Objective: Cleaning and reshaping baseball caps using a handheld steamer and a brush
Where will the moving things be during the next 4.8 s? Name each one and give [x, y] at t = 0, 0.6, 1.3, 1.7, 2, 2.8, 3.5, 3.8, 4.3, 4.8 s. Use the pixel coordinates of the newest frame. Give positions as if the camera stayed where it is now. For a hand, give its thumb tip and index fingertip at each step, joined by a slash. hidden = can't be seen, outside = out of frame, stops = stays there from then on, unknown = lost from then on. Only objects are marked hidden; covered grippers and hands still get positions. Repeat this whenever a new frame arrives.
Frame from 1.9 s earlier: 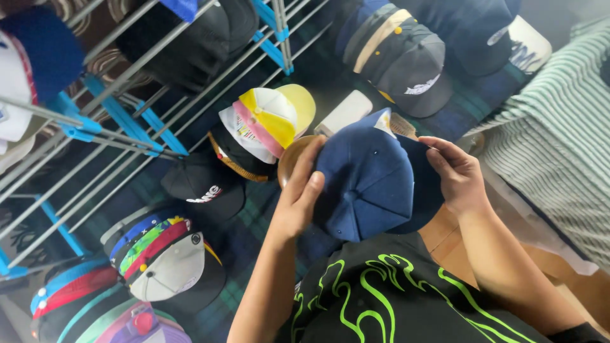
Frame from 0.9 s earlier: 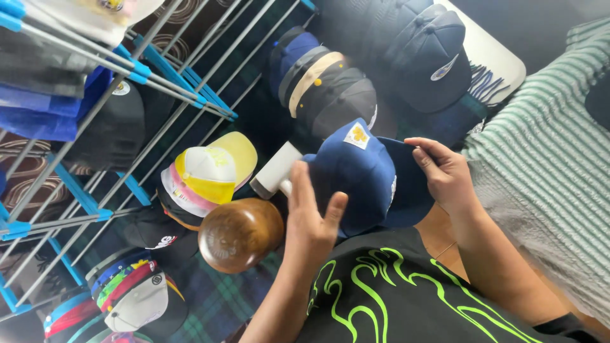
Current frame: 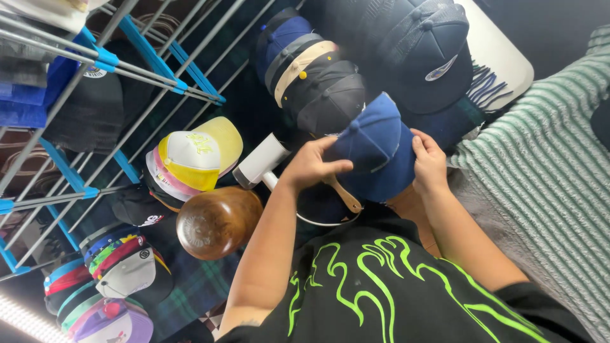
blue baseball cap: [376, 148] [346, 128] [353, 122] [348, 118] stops
black cap with GANG lettering: [143, 212] [143, 212] [143, 212] [143, 212] [143, 212] [143, 209] [98, 330] [220, 245] [226, 235] [209, 218]
left hand: [355, 170]/[353, 148] [324, 133]/[308, 133] [326, 127]/[316, 133] [192, 231]/[202, 213] [166, 242]/[169, 236] [150, 225]/[160, 224] [108, 279]/[115, 267] [187, 250]/[188, 243] [183, 256]/[181, 254] [194, 260]/[200, 259]
right hand: [418, 136]/[413, 130] [386, 136]/[386, 116] [369, 141]/[384, 114] [330, 201]/[321, 197] [231, 223]/[221, 222] [168, 236]/[163, 242] [171, 239]/[165, 233] [249, 255]/[236, 242] [245, 216]/[235, 199] [207, 169]/[204, 163]

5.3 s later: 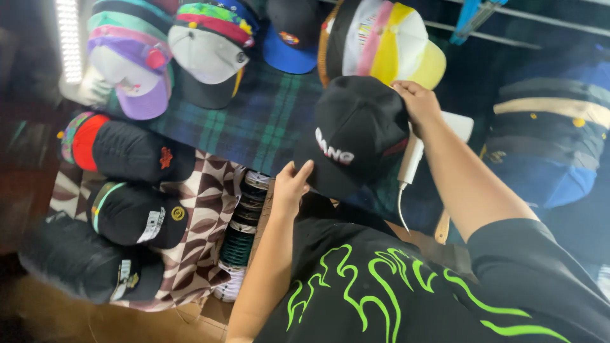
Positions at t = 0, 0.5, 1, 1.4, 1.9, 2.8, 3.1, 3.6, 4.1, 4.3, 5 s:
black cap with GANG lettering: [355, 133] [362, 130] [364, 130] [364, 126] [364, 126] [373, 136] [373, 136] [373, 136] [363, 130] [360, 135] [346, 140]
wooden brush: [442, 227] [442, 227] [442, 227] [442, 227] [442, 227] [442, 227] [442, 227] [467, 189] [380, 169] [409, 89] [308, 107]
left hand: [311, 163]/[307, 172] [331, 161]/[328, 172] [320, 152]/[308, 145] [354, 79]/[362, 72] [318, 113]/[325, 97] [384, 104]/[389, 81] [391, 98]/[395, 80] [305, 126]/[300, 114] [337, 171]/[320, 160] [336, 170]/[321, 161] [326, 169]/[319, 164]
right hand: [391, 85]/[392, 84] [416, 106]/[409, 91] [420, 113]/[415, 94] [377, 105]/[388, 82] [402, 120]/[408, 100] [454, 220]/[484, 210] [454, 216]/[481, 207] [445, 216]/[471, 196] [391, 189]/[388, 168] [427, 113]/[433, 123] [354, 117]/[330, 110]

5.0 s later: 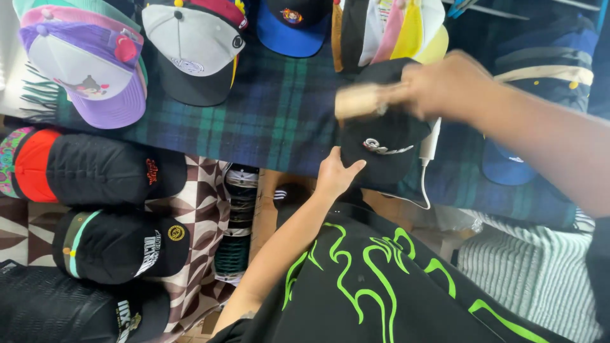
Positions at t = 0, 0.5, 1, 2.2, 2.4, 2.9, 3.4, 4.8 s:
black cap with GANG lettering: [383, 129] [390, 132] [389, 117] [426, 115] [426, 123] [426, 132] [432, 133] [399, 134]
wooden brush: [372, 98] [336, 109] [463, 81] [470, 178] [476, 149] [493, 114] [476, 196] [399, 198]
left hand: [362, 162]/[349, 157] [361, 164]/[348, 160] [366, 162]/[347, 155] [412, 138]/[384, 84] [439, 92]/[443, 80] [443, 97]/[453, 78] [450, 104]/[457, 81] [430, 106]/[444, 87]
right hand: [408, 105]/[376, 99] [355, 99]/[359, 108] [462, 111]/[466, 93] [445, 211]/[445, 190] [439, 183]/[445, 159] [451, 142]/[461, 123] [443, 229]/[442, 209] [372, 228]/[383, 211]

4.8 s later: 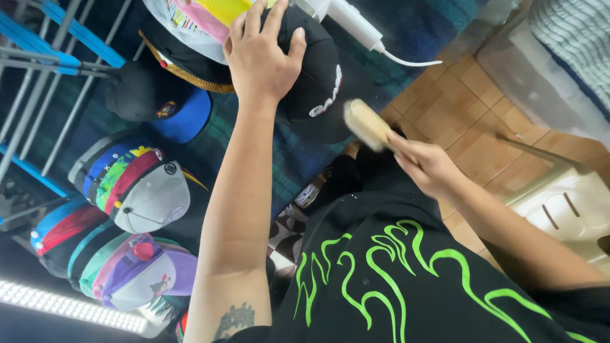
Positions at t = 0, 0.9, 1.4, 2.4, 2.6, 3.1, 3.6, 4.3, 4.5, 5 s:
black cap with GANG lettering: [315, 78] [314, 74] [312, 74] [306, 78] [311, 79] [309, 80] [308, 79] [315, 79] [311, 80] [285, 74]
wooden brush: [375, 131] [345, 134] [305, 137] [348, 52] [351, 58] [343, 129] [387, 101] [341, 26] [374, 140] [341, 59]
left hand: [298, 32]/[284, 1] [295, 34]/[279, 4] [295, 32]/[279, 5] [294, 34]/outside [298, 35]/[286, 1] [297, 36]/outside [297, 38]/[286, 3] [297, 39]/[286, 4] [298, 34]/[287, 2] [319, 135]/[295, 125]
right hand: [399, 157]/[389, 136] [384, 137]/[360, 135] [348, 142]/[316, 143] [359, 81]/[362, 56] [365, 96]/[363, 70] [380, 144]/[358, 133] [415, 126]/[410, 121] [351, 65]/[349, 41] [390, 172]/[386, 148] [346, 92]/[353, 61]

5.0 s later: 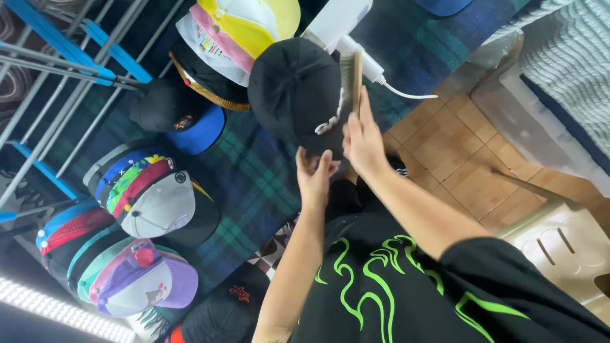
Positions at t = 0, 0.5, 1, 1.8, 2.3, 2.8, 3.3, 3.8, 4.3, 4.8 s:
black cap with GANG lettering: [299, 97] [313, 99] [311, 92] [311, 97] [309, 97] [314, 98] [311, 105] [312, 101] [313, 102] [315, 113]
wooden brush: [354, 86] [351, 54] [290, 112] [330, 45] [369, 114] [412, 160] [422, 50] [430, 35] stops
left hand: [327, 154]/[305, 144] [326, 152]/[320, 152] [327, 153]/[322, 157] [326, 152]/[319, 158] [326, 151]/[316, 153] [329, 150]/[322, 154] [277, 146]/[265, 137] [261, 110]/[250, 101] [254, 103]/[254, 86] [332, 143]/[325, 144]
right hand: [355, 116]/[362, 89] [373, 88]/[360, 71] [328, 116]/[307, 116] [353, 57]/[346, 43] [386, 135]/[377, 118] [434, 175]/[422, 157] [438, 60]/[435, 62] [332, 46]/[311, 21] [327, 35]/[310, 27] [355, 62]/[352, 39]

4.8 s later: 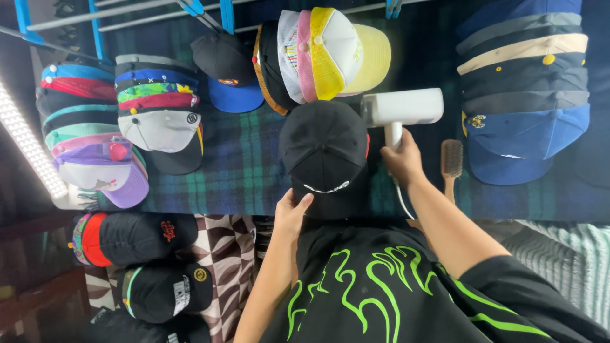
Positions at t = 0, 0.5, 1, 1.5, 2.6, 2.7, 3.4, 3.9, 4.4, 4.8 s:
black cap with GANG lettering: [325, 154] [334, 152] [333, 156] [334, 157] [332, 177] [343, 181] [336, 150] [338, 153] [333, 154] [322, 155]
white handheld steamer: [401, 112] [441, 148] [355, 178] [363, 130] [221, 166] [228, 179] [258, 81] [377, 45] [423, 142] [432, 126]
left hand: [312, 194]/[308, 188] [308, 204]/[302, 197] [311, 205]/[304, 197] [305, 205]/[304, 196] [304, 206]/[301, 203] [307, 204]/[303, 200] [304, 205]/[303, 201] [304, 207]/[301, 205] [303, 198]/[298, 195] [308, 204]/[304, 204]
right hand: [383, 148]/[397, 129] [412, 183]/[417, 182] [334, 213]/[337, 220] [352, 196]/[372, 152] [238, 185]/[217, 165] [240, 193]/[233, 176] [246, 84]/[249, 67] [402, 59]/[400, 35] [415, 184]/[436, 161] [430, 176]/[454, 144]

